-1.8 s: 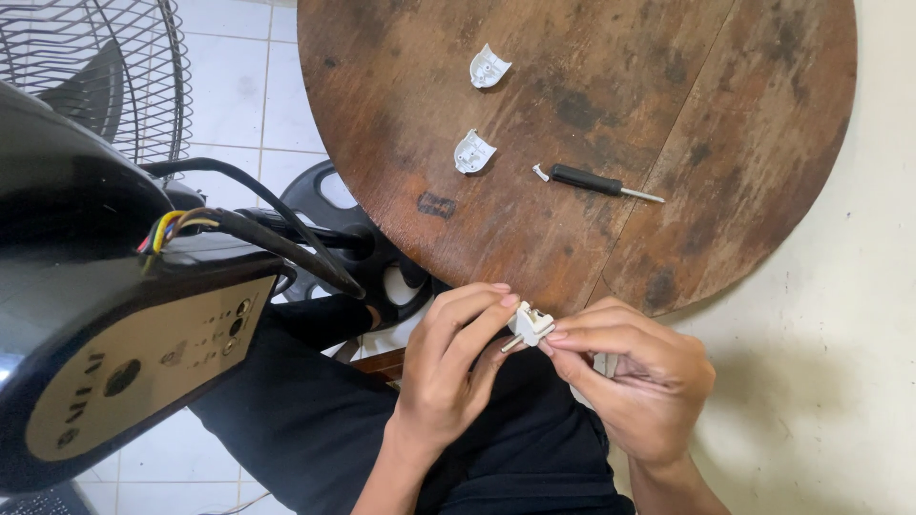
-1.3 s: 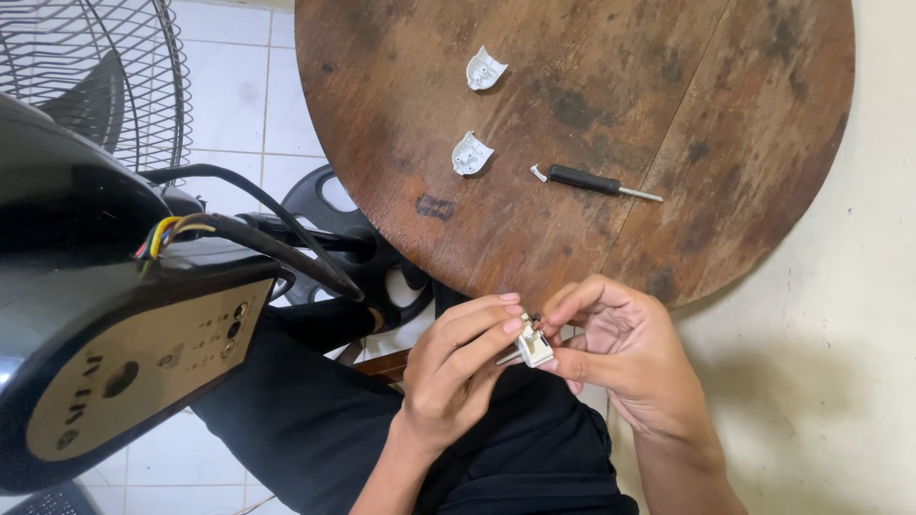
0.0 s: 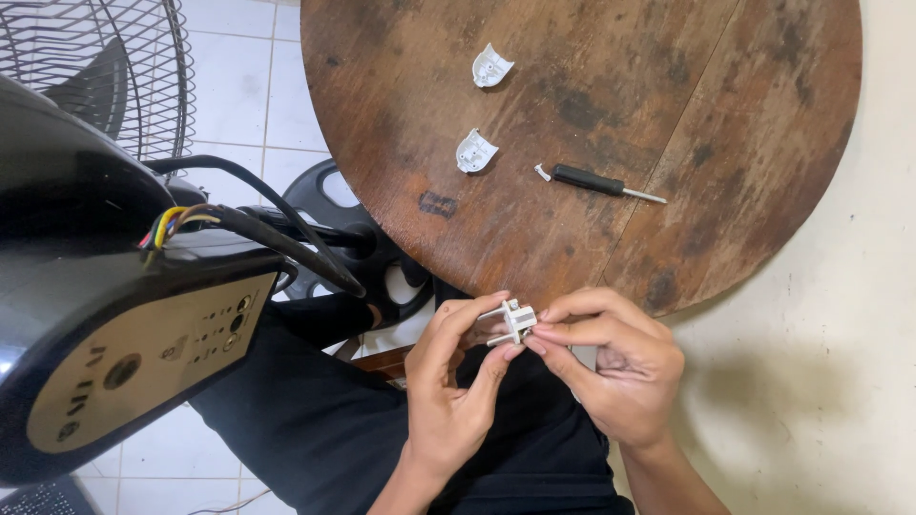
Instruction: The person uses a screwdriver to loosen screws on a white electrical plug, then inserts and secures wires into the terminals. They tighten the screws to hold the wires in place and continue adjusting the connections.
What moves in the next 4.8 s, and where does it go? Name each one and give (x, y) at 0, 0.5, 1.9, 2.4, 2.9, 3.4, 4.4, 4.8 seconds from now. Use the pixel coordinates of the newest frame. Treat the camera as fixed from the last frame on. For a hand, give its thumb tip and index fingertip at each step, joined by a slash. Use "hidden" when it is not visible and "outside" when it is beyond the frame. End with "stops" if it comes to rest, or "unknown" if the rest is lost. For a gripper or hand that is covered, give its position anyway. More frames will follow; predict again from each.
white two-pin plug insert: (517, 322) (516, 329) (494, 331) (492, 334) (491, 336) (490, 321) (493, 322) (486, 325)
black power cord with stripped wires: hidden hidden (471, 399) (469, 402) (471, 401) (513, 338) (517, 343) (472, 393)
left hand: (519, 344)/(506, 293) (514, 356)/(503, 302) (491, 364)/(482, 312) (490, 364)/(482, 314) (491, 368)/(483, 318) (494, 352)/(485, 307) (500, 353)/(486, 307) (488, 352)/(484, 312)
right hand: (534, 342)/(545, 327) (539, 354)/(550, 333) (516, 354)/(525, 340) (514, 354)/(544, 350) (515, 352)/(523, 332) (533, 337)/(530, 316) (519, 335)/(526, 323) (509, 337)/(512, 324)

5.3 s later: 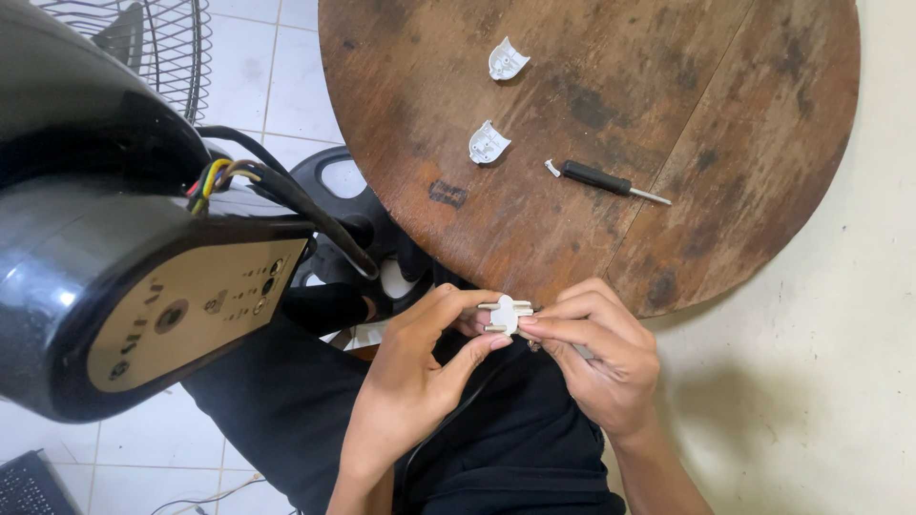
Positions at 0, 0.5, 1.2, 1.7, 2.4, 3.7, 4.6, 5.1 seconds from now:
white two-pin plug insert: (505, 315) (508, 324) (506, 321) (513, 325) (525, 296) (523, 312) (514, 318) (516, 317)
black power cord with stripped wires: (484, 383) (528, 349) (531, 355) (522, 356) (530, 320) (539, 328) hidden hidden
left hand: (507, 344)/(503, 304) (507, 354)/(501, 310) (509, 350)/(496, 299) (508, 350)/(511, 315) (518, 318)/(523, 287) (525, 340)/(515, 293) (515, 343)/(504, 304) (518, 341)/(507, 301)
right hand: (523, 333)/(527, 317) (530, 349)/(531, 335) (523, 344)/(528, 328) (535, 348)/(533, 332) (533, 331)/(541, 312) (543, 333)/(554, 318) (530, 333)/(538, 321) (540, 343)/(540, 325)

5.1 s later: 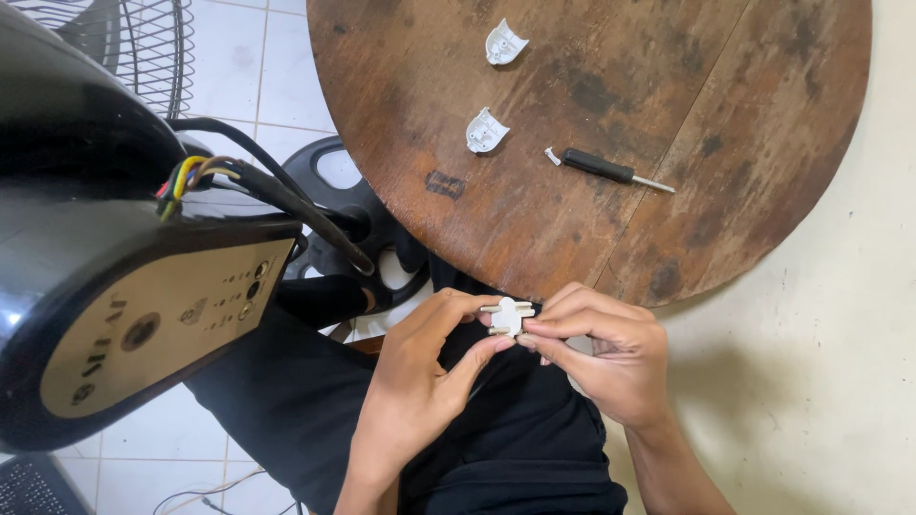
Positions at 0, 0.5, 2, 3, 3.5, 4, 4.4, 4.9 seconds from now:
white two-pin plug insert: (507, 316) (507, 320) (504, 283) (526, 266) (530, 254) (528, 255) (527, 255) (517, 243)
black power cord with stripped wires: hidden hidden hidden (526, 286) hidden hidden hidden (468, 365)
left hand: (509, 341)/(498, 299) (506, 348)/(497, 307) (510, 318)/(503, 261) (526, 287)/(532, 251) (529, 278)/(529, 234) (520, 272)/(529, 235) (522, 267)/(530, 241) (510, 254)/(520, 230)
right hand: (532, 341)/(532, 323) (531, 341)/(531, 329) (514, 325)/(509, 297) (541, 284)/(538, 255) (540, 267)/(543, 251) (537, 266)/(542, 250) (546, 253)/(541, 246) (582, 177)/(591, 139)

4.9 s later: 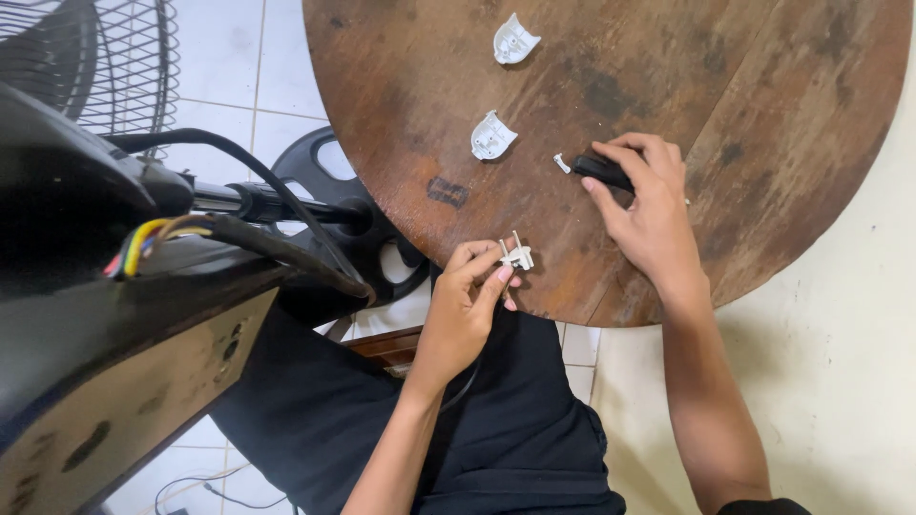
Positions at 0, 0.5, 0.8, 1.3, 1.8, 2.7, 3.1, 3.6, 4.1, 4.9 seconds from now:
black-handled screwdriver: (624, 177) (684, 230) (610, 264) (591, 263) (595, 262) (591, 274) (597, 278) (594, 283) (596, 288) (598, 293)
right hand: (588, 186)/(599, 147) (706, 219)/(727, 212) (628, 269)/(663, 246) (598, 274)/(637, 248) (600, 270)/(639, 244) (605, 309)/(659, 290) (607, 305)/(650, 282) (606, 309)/(643, 294) (606, 316)/(646, 292) (611, 310)/(641, 307)

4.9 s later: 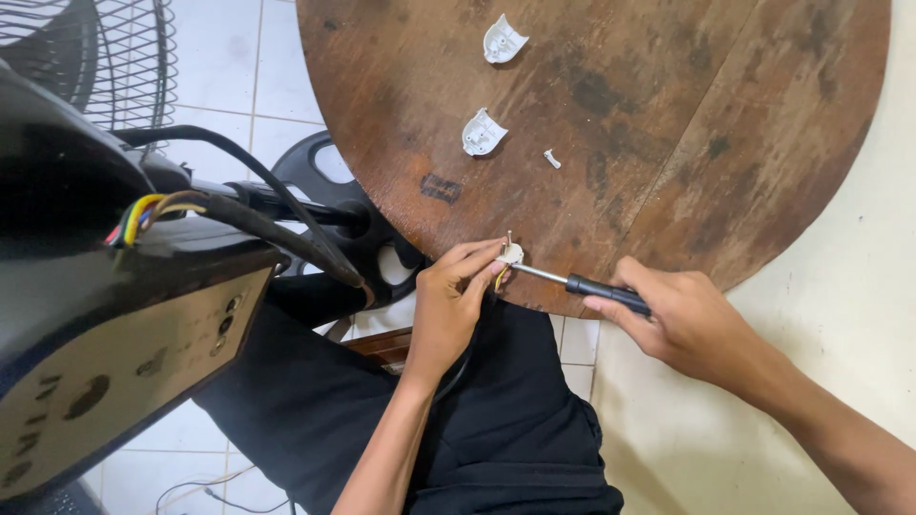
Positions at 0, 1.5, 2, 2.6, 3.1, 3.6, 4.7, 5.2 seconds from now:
white two-pin plug insert: (511, 255) (497, 263) (499, 262) (494, 263) (496, 266) (496, 265) (484, 269) (479, 266)
black-handled screwdriver: (585, 286) (574, 294) (571, 298) (566, 296) (572, 296) (567, 299) (559, 292) (555, 291)
black power cord with stripped wires: (462, 366) (452, 375) (449, 373) (446, 374) (442, 378) (446, 374) (443, 383) (445, 383)
left hand: (498, 265)/(505, 242) (486, 272)/(495, 248) (483, 274)/(493, 248) (479, 276)/(488, 250) (480, 280)/(487, 257) (485, 279)/(491, 258) (473, 280)/(479, 261) (468, 277)/(472, 257)
right hand: (599, 303)/(628, 300) (575, 316)/(596, 301) (575, 301)/(592, 307) (564, 309)/(586, 312) (569, 317)/(593, 311) (561, 316)/(580, 302) (553, 302)/(574, 308) (553, 311)/(577, 297)

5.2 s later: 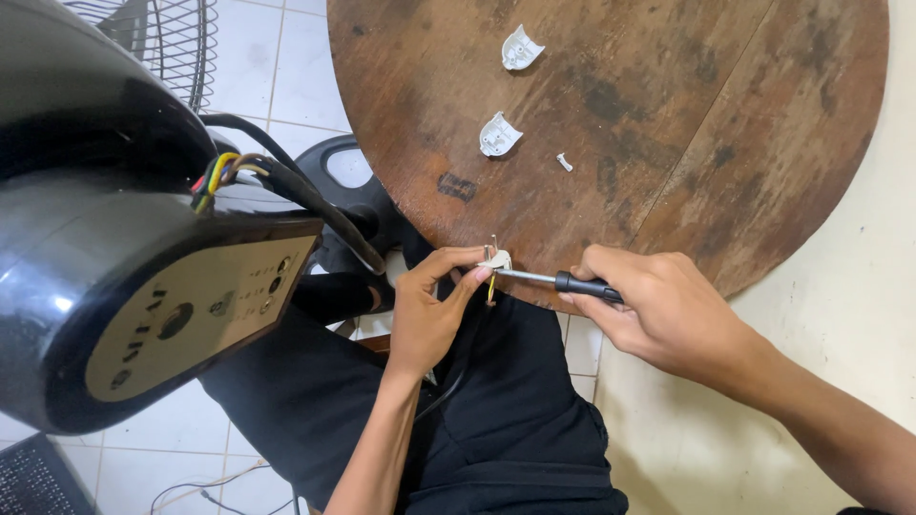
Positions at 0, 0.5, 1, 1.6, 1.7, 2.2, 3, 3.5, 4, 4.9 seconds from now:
black-handled screwdriver: (570, 283) (567, 285) (564, 281) (562, 274) (558, 275) (560, 279) (559, 277) (560, 276) (559, 280) (551, 283)
right hand: (569, 301)/(591, 289) (565, 301)/(582, 283) (562, 297)/(583, 274) (556, 281)/(575, 288) (551, 289)/(572, 277) (554, 287)/(572, 280) (560, 294)/(575, 288) (561, 294)/(572, 289) (558, 299)/(576, 297) (545, 284)/(560, 301)

